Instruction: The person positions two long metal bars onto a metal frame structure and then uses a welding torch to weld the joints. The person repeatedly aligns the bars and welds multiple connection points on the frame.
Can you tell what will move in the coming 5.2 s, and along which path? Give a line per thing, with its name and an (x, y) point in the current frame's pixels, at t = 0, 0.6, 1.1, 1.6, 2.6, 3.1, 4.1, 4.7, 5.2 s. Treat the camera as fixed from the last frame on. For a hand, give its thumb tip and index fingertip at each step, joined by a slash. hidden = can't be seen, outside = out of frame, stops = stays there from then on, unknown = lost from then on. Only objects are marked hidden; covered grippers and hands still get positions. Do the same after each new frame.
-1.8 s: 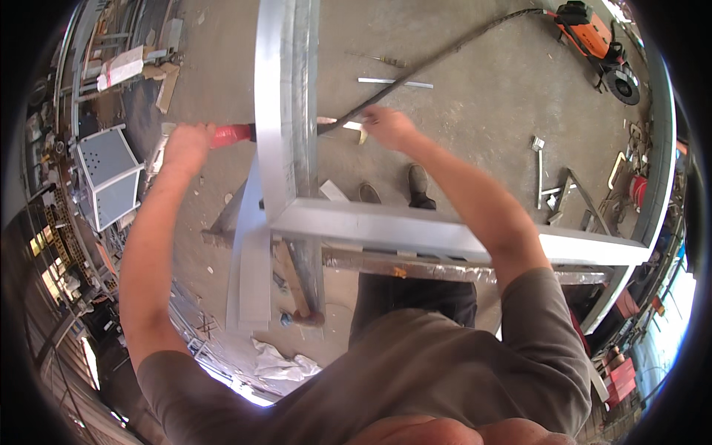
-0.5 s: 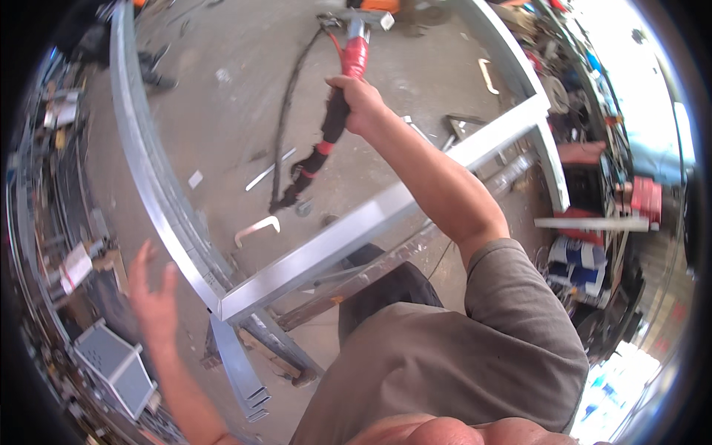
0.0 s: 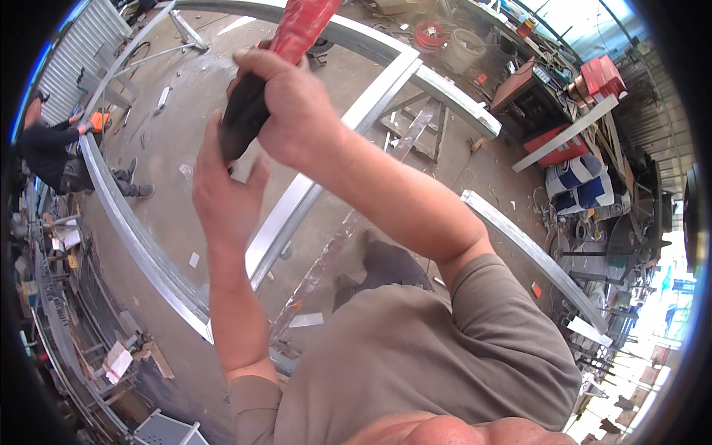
welding torch with red-taped handle and black cable: (308, 13) (309, 4) (333, 44) (392, 45) hidden (534, 10) outside outside outside
left hand: (262, 164)/(219, 121) (286, 33)/(279, 24) (326, 57)/(319, 53) (384, 48)/(383, 45) (456, 49)/(446, 45) (499, 90)/(486, 78) (483, 51)/(472, 53) outside outside
right hand: (240, 57)/(258, 54) (362, 14)/(347, 16) (422, 40)/(420, 44) (383, 49)/(382, 55) unknown

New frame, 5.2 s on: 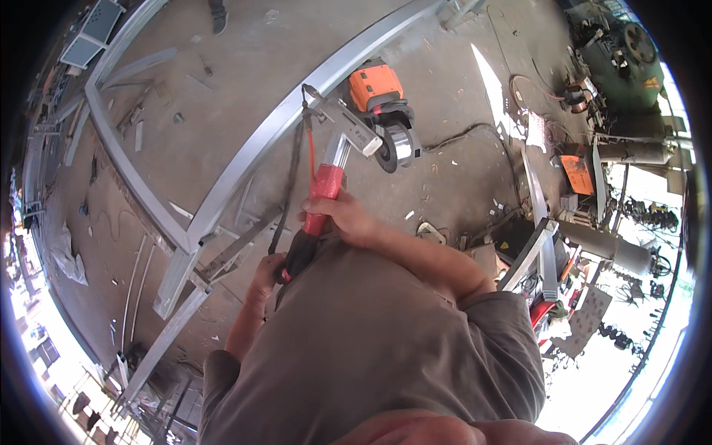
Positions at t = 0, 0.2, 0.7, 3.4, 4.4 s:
welding torch with red-taped handle and black cable: (332, 172) (328, 159) (324, 135) hidden (178, 280)
left hand: (281, 258)/(289, 268) (280, 248)/(288, 259) (296, 239)/(297, 239) outside/(194, 439) (177, 258)/(160, 236)
right hand: (309, 207)/(308, 197) (308, 190)/(309, 181) (302, 150)/(303, 142) unknown

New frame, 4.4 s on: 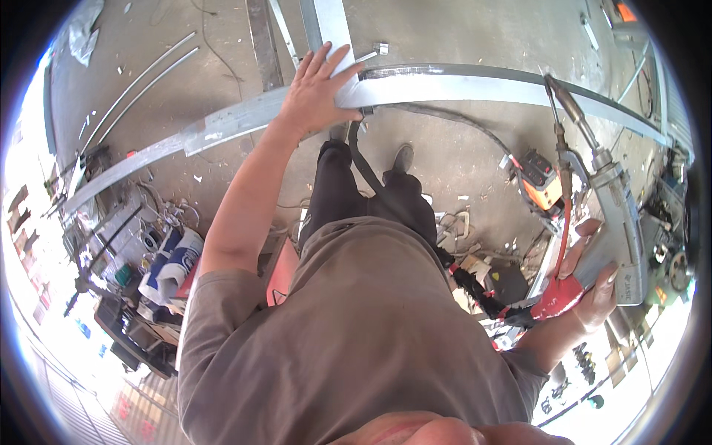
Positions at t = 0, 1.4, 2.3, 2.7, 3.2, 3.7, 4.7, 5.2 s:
welding torch with red-taped handle and black cable: (578, 278) (499, 322) (494, 305) (498, 299) (492, 306) (521, 282) (528, 294) (526, 315)
left hand: (356, 112)/(361, 65) (337, 128)/(366, 91) (338, 113)/(362, 68) (344, 94)/(361, 67) (368, 111)/(368, 95) (370, 74)/(375, 52) (444, 93)/(439, 44) (440, 107)/(432, 71)
right hand: (613, 266)/(596, 231) (522, 302)/(522, 267) (519, 290)/(518, 253) (524, 267)/(527, 254) (505, 291)/(497, 274) (540, 251)/(537, 229) (548, 277)/(542, 252) (543, 301)/(538, 277)

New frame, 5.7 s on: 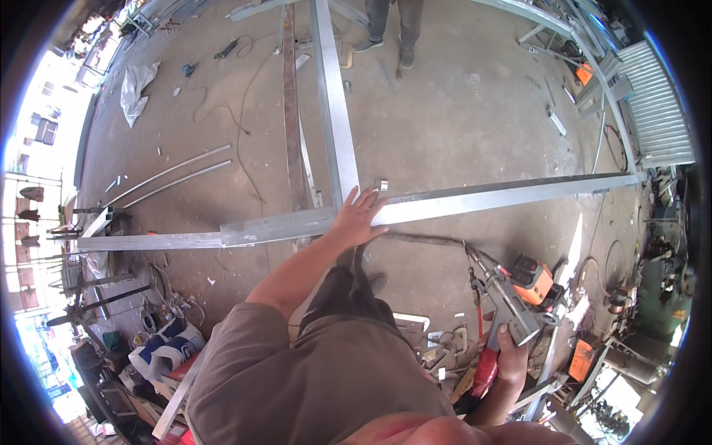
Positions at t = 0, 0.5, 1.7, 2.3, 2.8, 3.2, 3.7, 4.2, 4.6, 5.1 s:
welding torch with red-taped handle and black cable: (494, 342) (491, 357) (474, 355) (461, 279) (428, 208) (434, 208) (439, 262) (441, 298) (439, 300) (429, 298)
left hand: (385, 228)/(384, 198) (381, 231)/(382, 202) (376, 235)/(376, 197) (356, 214)/(366, 169) (348, 196)/(361, 159) (353, 198)/(363, 162) (347, 209)/(368, 181) (349, 213)/(369, 187) (344, 214)/(368, 186) (351, 211)/(372, 184)
right hand: (500, 324)/(495, 314) (497, 340)/(491, 332) (484, 341)/(480, 328) (469, 259)/(467, 266) (429, 189)/(427, 214) (435, 192)/(430, 215) (442, 245)/(441, 250) (446, 282)/(444, 280) (443, 284)/(440, 284) (434, 281)/(429, 283)

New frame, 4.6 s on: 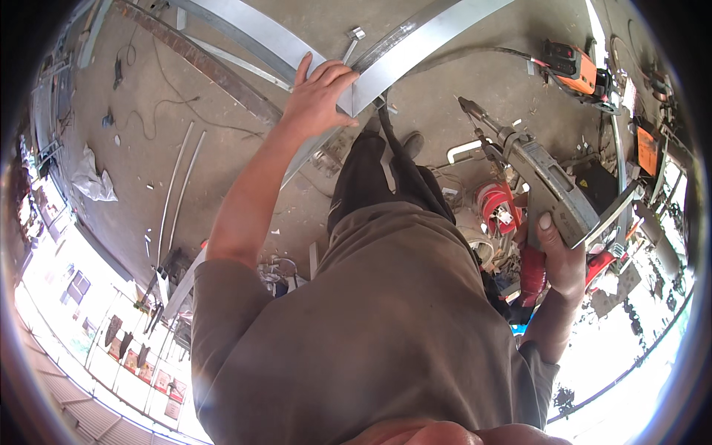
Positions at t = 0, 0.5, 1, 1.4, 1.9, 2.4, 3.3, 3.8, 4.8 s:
welding torch with red-taped handle and black cable: (537, 231) (524, 232) (522, 247) (518, 269) (509, 274) (510, 282) (498, 212) (413, 148) hidden
left hand: (350, 123)/(356, 73) (355, 115)/(359, 67) (356, 119)/(359, 79) (355, 135)/(361, 87) (348, 128)/(349, 82) (372, 137)/(348, 101) (352, 121)/(325, 88) (351, 112)/(323, 80) (402, 178)/(411, 158)
right hand: (541, 214)/(530, 193) (527, 211)/(515, 197) (525, 228)/(517, 205) (519, 255)/(515, 232) (509, 263)/(506, 237) (516, 263)/(506, 246) (494, 192)/(494, 160) (394, 153)/(412, 118) unknown

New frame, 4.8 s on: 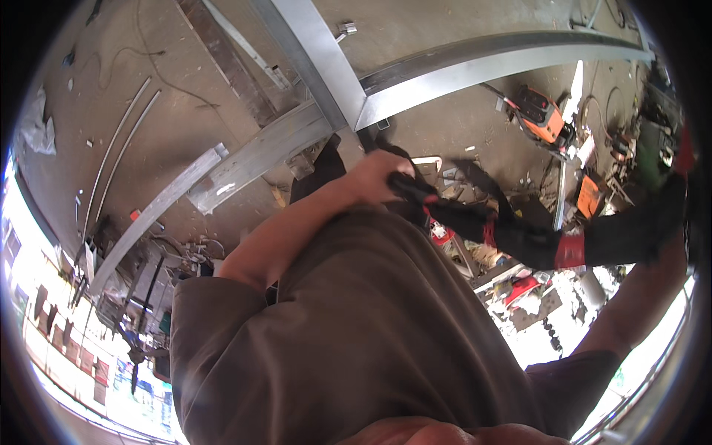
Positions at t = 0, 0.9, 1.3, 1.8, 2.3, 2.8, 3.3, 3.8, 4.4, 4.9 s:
welding torch with red-taped handle and black cable: hidden (514, 78) (493, 49) (491, 20) (482, 25) (485, 20) (512, 4) (505, 12) (464, 25) (458, 28)
left hand: (397, 197)/(409, 180) (370, 138)/(341, 142) (378, 132)/(338, 140) (367, 54)/(312, 75) (366, 61)/(327, 80) (364, 65)/(323, 84) (455, 102)/(453, 76) (382, 101)/(351, 100) (448, 107)/(429, 117) (457, 101)/(438, 107)
right hand: (648, 131)/(626, 88) (500, 49)/(485, 65) (469, 26)/(463, 48) (467, 2)/(462, 29) (455, 8)/(453, 36) (457, 4)/(456, 31) outside/(481, 6) outside/(471, 15) (436, 9)/(438, 35) (427, 14)/(430, 42)

